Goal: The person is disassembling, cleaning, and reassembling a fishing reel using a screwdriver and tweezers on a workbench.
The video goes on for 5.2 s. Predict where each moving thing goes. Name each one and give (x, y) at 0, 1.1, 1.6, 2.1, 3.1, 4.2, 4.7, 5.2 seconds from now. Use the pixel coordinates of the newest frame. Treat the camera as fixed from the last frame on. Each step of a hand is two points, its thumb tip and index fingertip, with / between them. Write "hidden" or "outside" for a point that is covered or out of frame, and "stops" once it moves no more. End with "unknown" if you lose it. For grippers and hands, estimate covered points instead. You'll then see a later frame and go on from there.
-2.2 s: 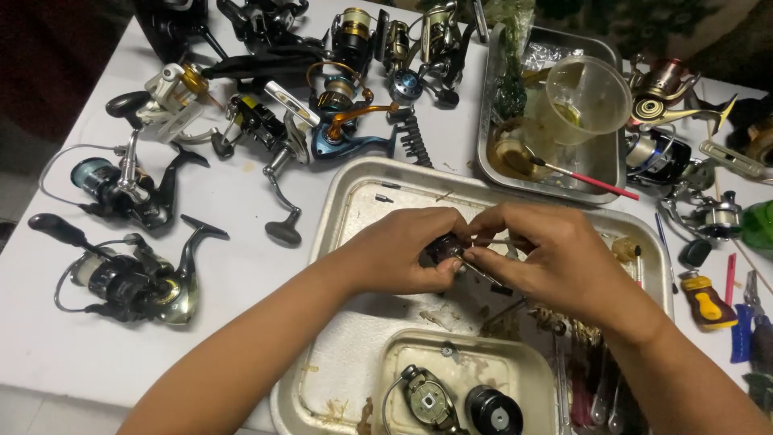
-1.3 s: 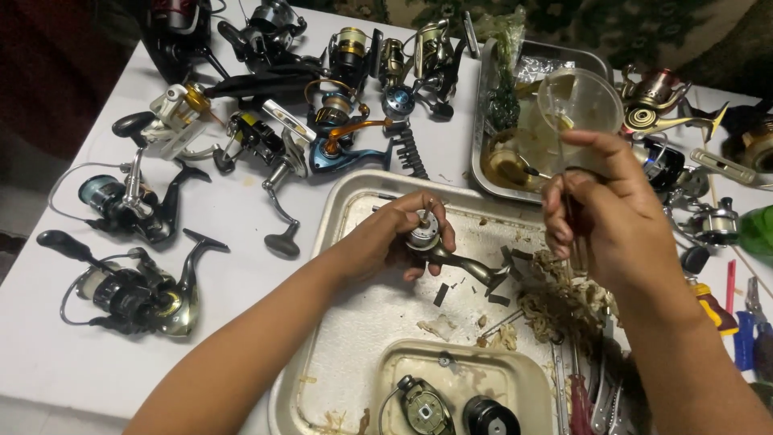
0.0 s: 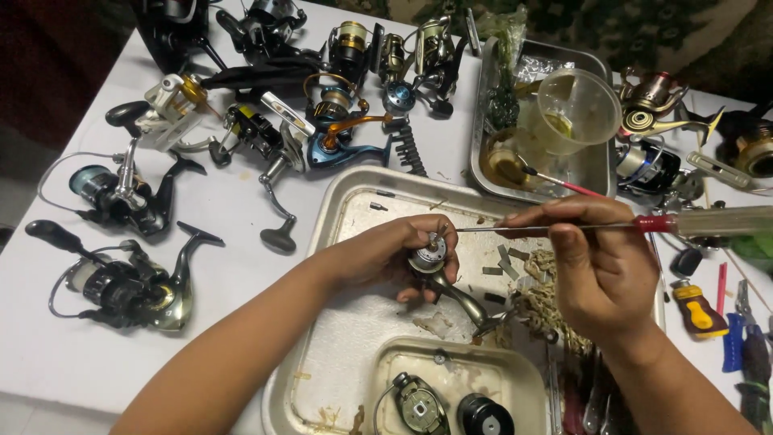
dark fishing reel body with shaft and foot: (432, 266) (434, 270) (440, 282) (440, 281) (435, 253) (443, 226) (442, 237) (439, 235)
long screwdriver with clear and red handle: (630, 225) (599, 230) (575, 237) (573, 234) (585, 216) (600, 289) (604, 285) (593, 299)
left hand: (431, 239)/(449, 253) (435, 246)/(452, 255) (437, 267)/(457, 276) (441, 264)/(460, 276) (445, 257)/(458, 253) (454, 254)/(462, 219) (457, 262)/(461, 235) (450, 257)/(457, 234)
right hand: (559, 230)/(549, 213) (532, 234)/(515, 224) (506, 260)/(498, 242) (506, 261)/(507, 244) (637, 217)/(708, 183) (630, 323)/(618, 284) (618, 303)/(614, 272) (596, 329)/(611, 274)

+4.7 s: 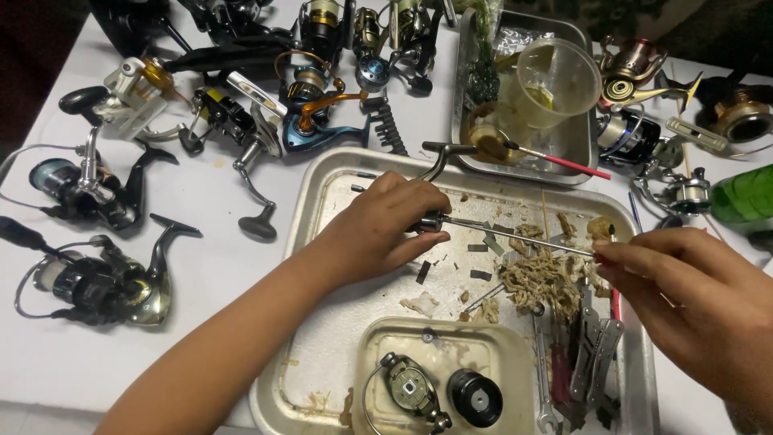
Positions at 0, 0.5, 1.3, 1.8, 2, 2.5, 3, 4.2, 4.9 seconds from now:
dark fishing reel body with shaft and foot: (426, 215) (424, 214) (415, 211) (415, 212) (413, 210) (412, 210) (411, 211) (393, 182) (392, 181)
long screwdriver with clear and red handle: (589, 254) (580, 270) (556, 275) (539, 280) (541, 278) (526, 274) (519, 272) (542, 308) (543, 302)
left hand: (443, 241)/(446, 213) (436, 235)/(442, 212) (430, 232)/(434, 204) (425, 229)/(430, 209) (424, 227)/(430, 211) (415, 221)/(428, 206) (416, 229)/(421, 193) (403, 200)/(407, 167) (403, 201)/(406, 171)
right hand: (603, 272)/(599, 240) (583, 299)/(597, 245) (561, 289)/(568, 264) (562, 302)/(529, 281) (563, 273)/(525, 273) (532, 284)/(506, 259) (533, 280)/(506, 263) (550, 323)/(542, 304) (553, 319)/(544, 303)

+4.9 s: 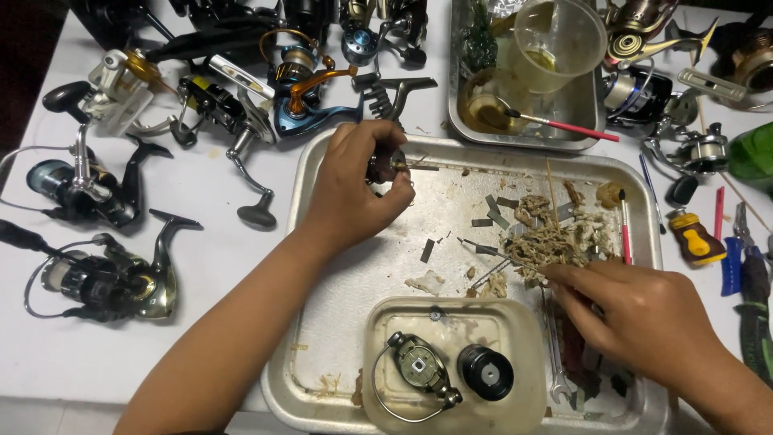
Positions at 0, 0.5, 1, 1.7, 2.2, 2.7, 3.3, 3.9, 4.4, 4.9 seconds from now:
dark fishing reel body with shaft and foot: (385, 158) (358, 145) (341, 144) (385, 183) (385, 189) (386, 184) (389, 177) (396, 175) stops
long screwdriver with clear and red handle: (550, 273) (501, 227) (476, 245) (451, 178) (452, 177) (467, 153) (554, 197) (569, 206) (578, 208) (576, 209)
left hand: (399, 179)/(400, 147) (373, 158)/(368, 130) (360, 155)/(344, 133) (405, 211)/(395, 168) (410, 209)/(398, 180) (412, 205)/(407, 176) (409, 197)/(406, 168) (420, 196)/(414, 165) (418, 194)/(417, 153) (416, 192)/(416, 145)
right hand: (560, 289)/(550, 274) (501, 250)/(490, 218) (472, 249)/(465, 243) (422, 193)/(415, 180) (419, 195)/(413, 182) (442, 181)/(433, 161) (574, 220)/(558, 195) (592, 231)/(548, 200) (599, 223)/(605, 198) (592, 229)/(590, 197)

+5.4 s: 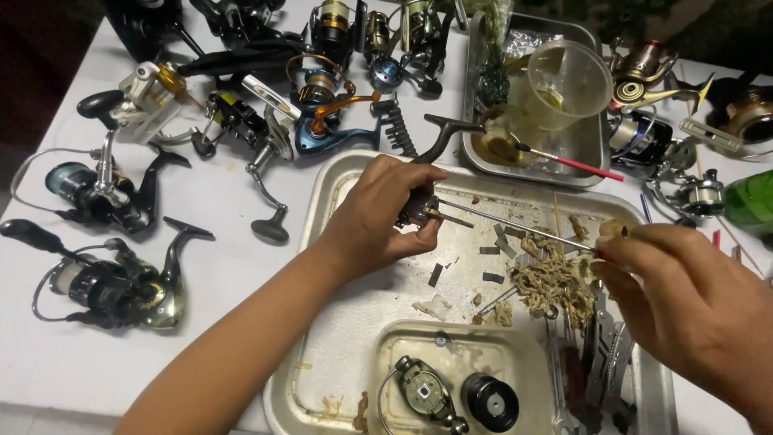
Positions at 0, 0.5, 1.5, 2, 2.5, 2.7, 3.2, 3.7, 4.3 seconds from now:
dark fishing reel body with shaft and foot: (419, 199) (436, 211) (437, 212) (416, 182) (401, 181) (401, 183) (414, 198) (408, 195) (406, 189)
long screwdriver with clear and red handle: (589, 249) (591, 258) (559, 267) (583, 251) (471, 276) (465, 281) (521, 201) (506, 192) (557, 206)
left hand: (435, 221)/(439, 178) (451, 228)/(456, 202) (453, 221)/(457, 204) (428, 196)/(435, 178) (414, 196)/(422, 177) (413, 199)/(422, 180) (450, 210)/(444, 197) (448, 199)/(442, 195) (444, 200)/(437, 195)
right hand: (600, 274)/(611, 238) (609, 284)/(600, 240) (591, 278)/(549, 253) (589, 267)/(590, 271) (456, 278)/(452, 261) (460, 276)/(451, 269) (483, 204)/(476, 195) (466, 212)/(470, 178) (560, 211)/(554, 204)

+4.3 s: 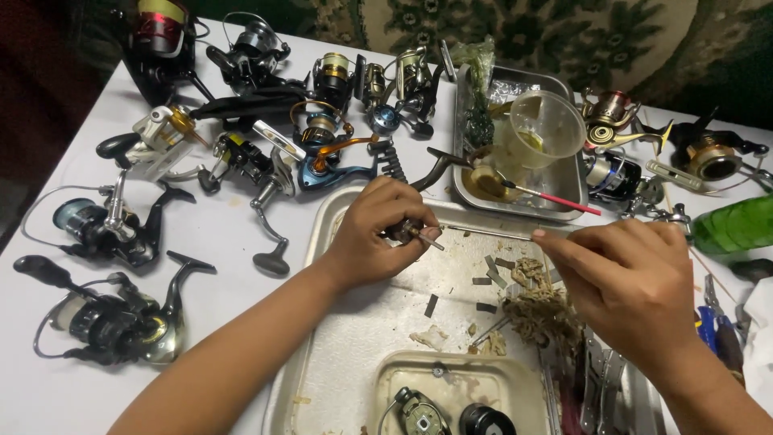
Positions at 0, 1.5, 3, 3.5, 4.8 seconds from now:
dark fishing reel body with shaft and foot: (403, 224) (411, 219) (421, 219) stops
long screwdriver with clear and red handle: (541, 239) (542, 252) (549, 265) (562, 265) (568, 272)
left hand: (438, 234)/(432, 229) (443, 246)/(437, 214) (443, 244)/(443, 211) stops
right hand: (544, 243)/(538, 237) (548, 254)/(540, 251) (562, 280)/(551, 264) (573, 292)/(567, 254) (580, 297)/(570, 251)

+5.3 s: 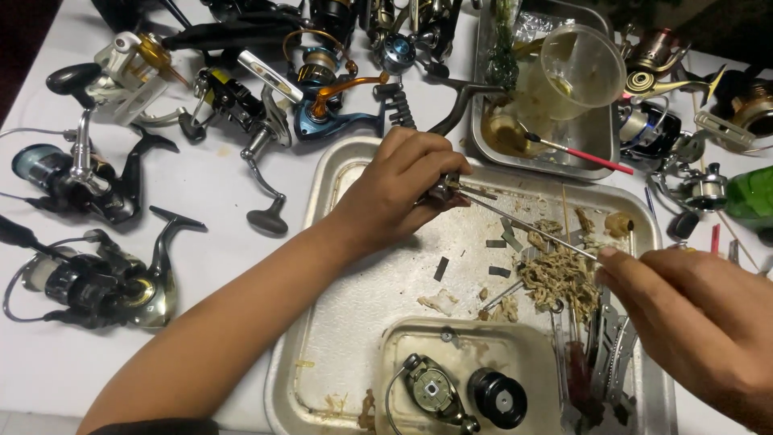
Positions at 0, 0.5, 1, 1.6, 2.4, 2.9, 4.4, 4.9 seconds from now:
dark fishing reel body with shaft and foot: (441, 181) (440, 188) (443, 189) (446, 201) (446, 205) stops
long screwdriver with clear and red handle: (597, 259) (604, 264) (592, 265) (590, 271) (584, 275) (580, 274) (565, 253) (556, 257)
left hand: (459, 200)/(465, 167) (469, 213)/(468, 177) (468, 209)/(467, 175) (453, 193)/(473, 182) (451, 198)/(468, 186) (444, 197)/(469, 184) (433, 243)/(460, 185) (436, 205)/(461, 186)
right hand: (609, 287)/(610, 251) (614, 289)/(607, 265) (597, 289)/(596, 268) (606, 263)/(570, 266) (596, 277)/(555, 263) (587, 271)/(547, 256) (599, 243)/(538, 240) (562, 271)/(533, 243)

